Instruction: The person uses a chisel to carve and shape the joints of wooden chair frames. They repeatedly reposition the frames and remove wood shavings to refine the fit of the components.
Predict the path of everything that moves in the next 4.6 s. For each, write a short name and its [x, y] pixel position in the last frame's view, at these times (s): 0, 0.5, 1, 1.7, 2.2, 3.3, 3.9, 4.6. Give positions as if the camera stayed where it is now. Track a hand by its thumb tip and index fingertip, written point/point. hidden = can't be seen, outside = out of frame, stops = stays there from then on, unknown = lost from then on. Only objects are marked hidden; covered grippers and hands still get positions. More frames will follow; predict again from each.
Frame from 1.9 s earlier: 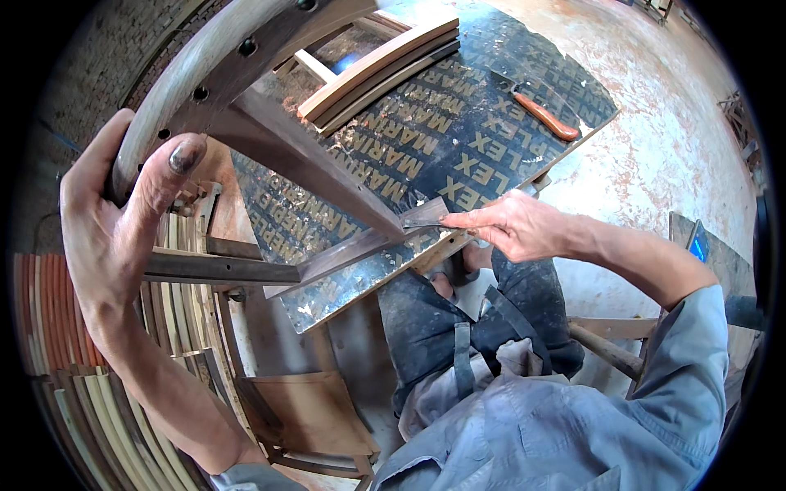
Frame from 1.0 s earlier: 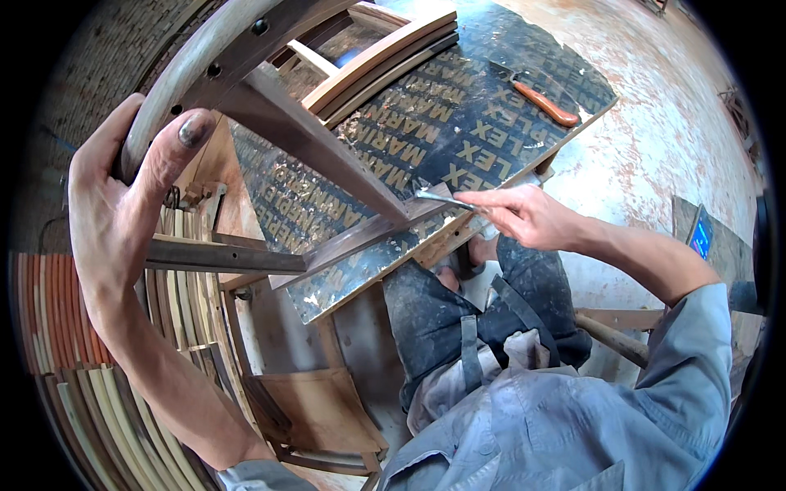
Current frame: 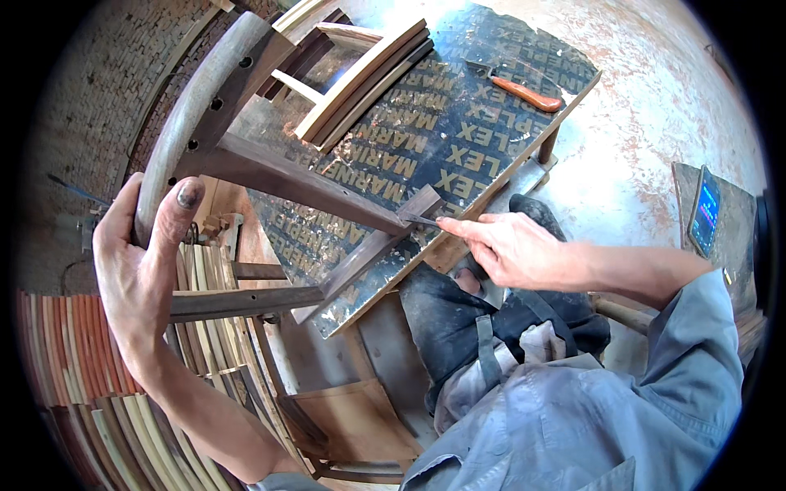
dark wooden chair frame: [307, 188] [301, 187] [287, 197] hidden hidden hidden [278, 191] [286, 153]
straight chisel with brown handle: [452, 228] [413, 232] [407, 270] [392, 253] [382, 247] [389, 247] [376, 242] [367, 297]
left hand: [197, 177]/[173, 204] [204, 179]/[179, 216] [217, 160]/[185, 146] unknown
right hand: [478, 246]/[448, 222] [438, 247]/[420, 222] [456, 288]/[423, 250] [447, 283]/[419, 245] [441, 282]/[413, 243] [440, 290]/[412, 244] [430, 272]/[402, 238] [417, 332]/[382, 295]

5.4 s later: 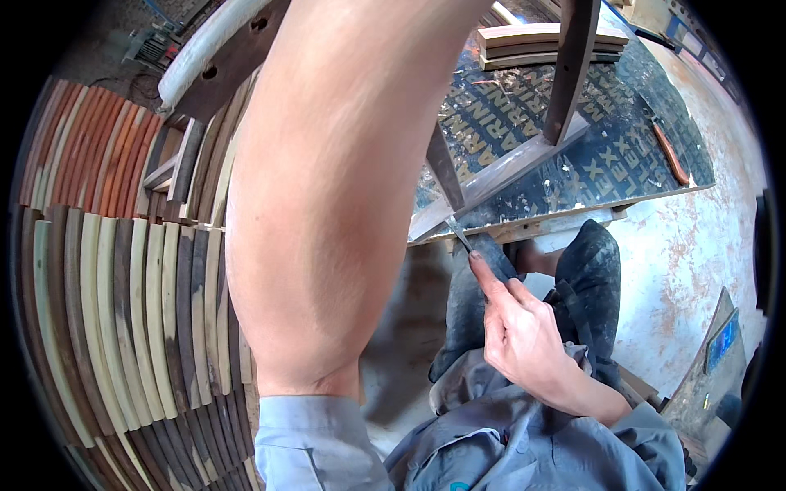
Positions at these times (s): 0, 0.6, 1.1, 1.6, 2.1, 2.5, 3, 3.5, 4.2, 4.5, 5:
dark wooden chair frame: [571, 68] [586, 80] [564, 71] [576, 44] [565, 43] [590, 47] [579, 44] [589, 42] [592, 45] [590, 47] [584, 45]
straight chisel with brown handle: [473, 254] [462, 235] [463, 236] [625, 188] [653, 150] stops
offset chisel with orange handle: [666, 147] [666, 147] [666, 147] [666, 147] [656, 137] [672, 123] [605, 174] [594, 151] [593, 190] [585, 179] [574, 156]
right hand: [490, 306]/[479, 254] [476, 289]/[470, 230] [475, 282]/[466, 223] [620, 213]/[624, 178] [653, 146]/[654, 133] [668, 149]/[673, 137] [610, 192]/[591, 164] [594, 171]/[578, 147] [592, 226]/[582, 184] [590, 211]/[578, 169] [580, 189]/[566, 155]

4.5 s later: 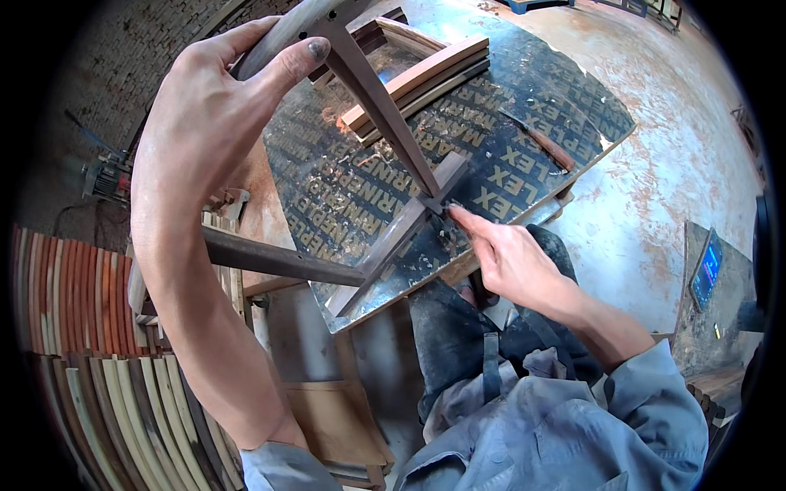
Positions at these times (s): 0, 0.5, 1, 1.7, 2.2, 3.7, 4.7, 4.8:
dark wooden chair frame: [387, 119] [387, 116] [382, 117] [379, 120] [377, 124] hidden [405, 157] [428, 173]
offset chisel with orange handle: [462, 220] [446, 204] [459, 216] [437, 204] [382, 273] [398, 340] [467, 315] [496, 300]
left hand: [322, 59]/[274, 34] [304, 56]/[261, 34] [310, 53]/[262, 35] [296, 63]/[264, 46] [315, 45]/[295, 62] unknown
right hand: [484, 242]/[460, 208] [468, 226]/[446, 200] [471, 231]/[449, 203] [459, 229]/[439, 197] [396, 314]/[374, 277] [405, 372]/[397, 332] [463, 338]/[445, 320] [504, 318]/[485, 296]

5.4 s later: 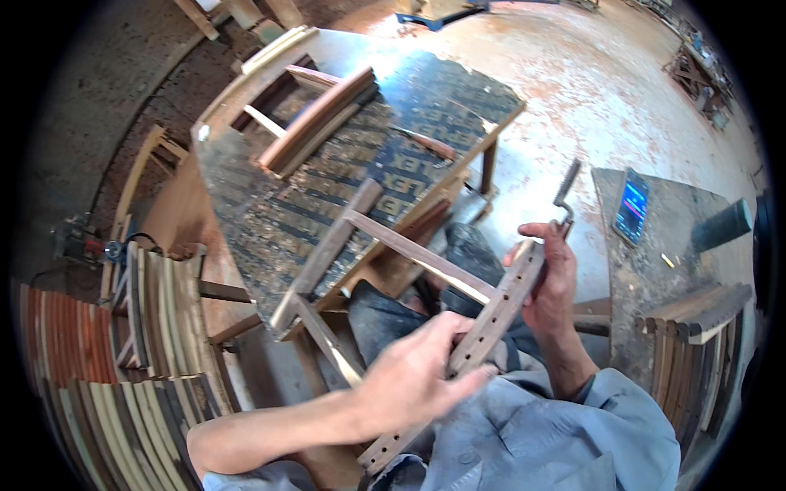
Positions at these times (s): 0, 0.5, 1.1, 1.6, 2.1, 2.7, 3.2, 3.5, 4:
dark wooden chair frame: [421, 258] [421, 251] [376, 228] [372, 235] [236, 188] [252, 188] [251, 182] [261, 175] [264, 177]
straight chisel with brown handle: [427, 142] [427, 142] [427, 142] [427, 142] [427, 142] [427, 142] [427, 142] [419, 144] [420, 111]
offset chisel with orange handle: [562, 223] [549, 226] [524, 238] [527, 239] [430, 195] [382, 180] [392, 182] stops
left hand: [472, 367]/[462, 334] [316, 260]/[302, 249] [202, 261]/[186, 229] [199, 280]/[159, 256] [99, 245]/[61, 219] [151, 236]/[131, 193] [177, 202]/[146, 201] [185, 184]/[155, 194] [179, 184]/[147, 191]
right hand: [552, 225]/[518, 232] [533, 227]/[517, 238] [516, 242]/[495, 245] [517, 242]/[495, 242] [428, 213]/[424, 205] [386, 188]/[379, 180] [429, 139]/[426, 124] [429, 137]/[434, 135] [435, 127]/[437, 121]

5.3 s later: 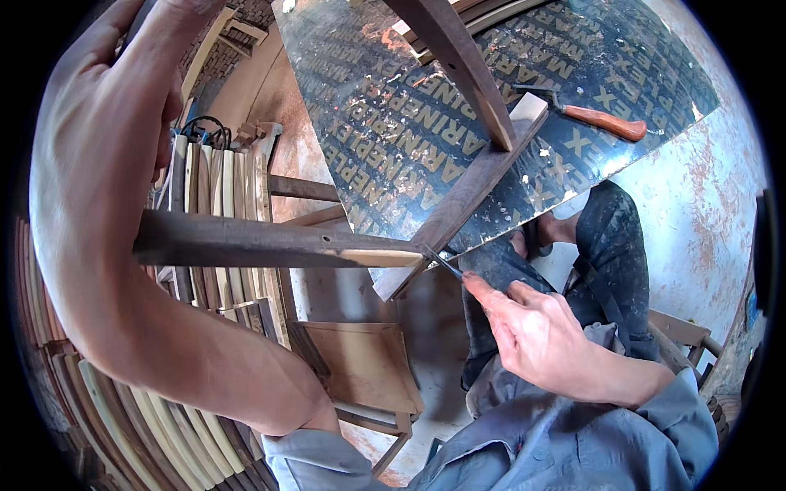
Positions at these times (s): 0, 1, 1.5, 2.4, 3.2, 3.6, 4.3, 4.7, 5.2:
dark wooden chair frame: [464, 64] [384, 52] [384, 59] [450, 61] [448, 59] [448, 57] [451, 50] [455, 53] [462, 44]
straight chisel with brown handle: [467, 280] [466, 301] [474, 301] [467, 297] [474, 302] [469, 291] [478, 293] [465, 287] [449, 267]
left hand: outside/[151, 30] [146, 12]/[106, 71] [141, 17]/[100, 76] [160, 56]/[114, 98] [157, 60]/[104, 103] [162, 60]/[106, 100] [144, 42]/[89, 83] [187, 23]/[115, 59] outside/[130, 27]
right hand: [497, 315]/[473, 272] [488, 331]/[475, 291] [501, 330]/[481, 280] [492, 336]/[468, 282] [500, 334]/[478, 287] [496, 330]/[471, 282] [492, 324]/[473, 280] [489, 321]/[467, 280] [472, 297]/[453, 260]

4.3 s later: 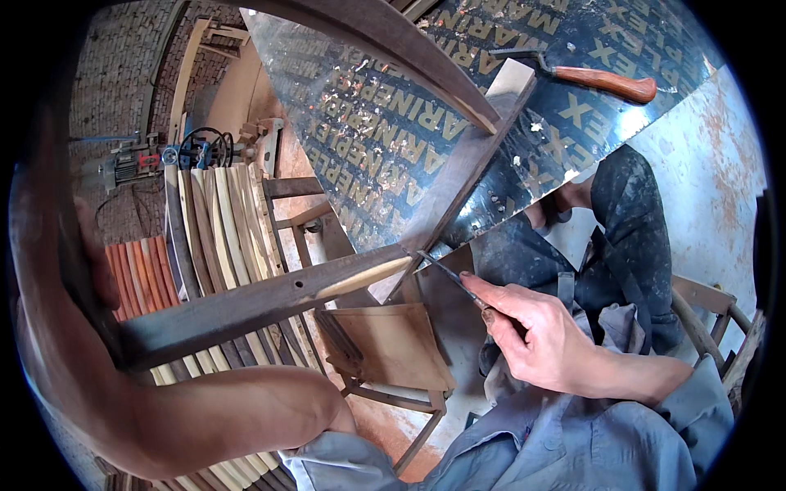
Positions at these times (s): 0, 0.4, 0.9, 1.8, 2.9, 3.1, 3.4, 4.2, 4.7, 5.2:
dark wooden chair frame: [387, 37] [386, 43] [388, 31] [356, 30] hidden hidden hidden hidden hidden hidden
straight chisel with brown handle: [473, 295] [458, 290] [439, 271] [616, 6] [581, 18] stops
left hand: [62, 183]/[50, 199] [82, 155]/[61, 173] [78, 128]/[60, 143] [144, 150]/[74, 89] unknown
right hand: [492, 326]/[467, 281] [487, 324]/[460, 283] [467, 300]/[443, 262] [627, 42]/outside unknown

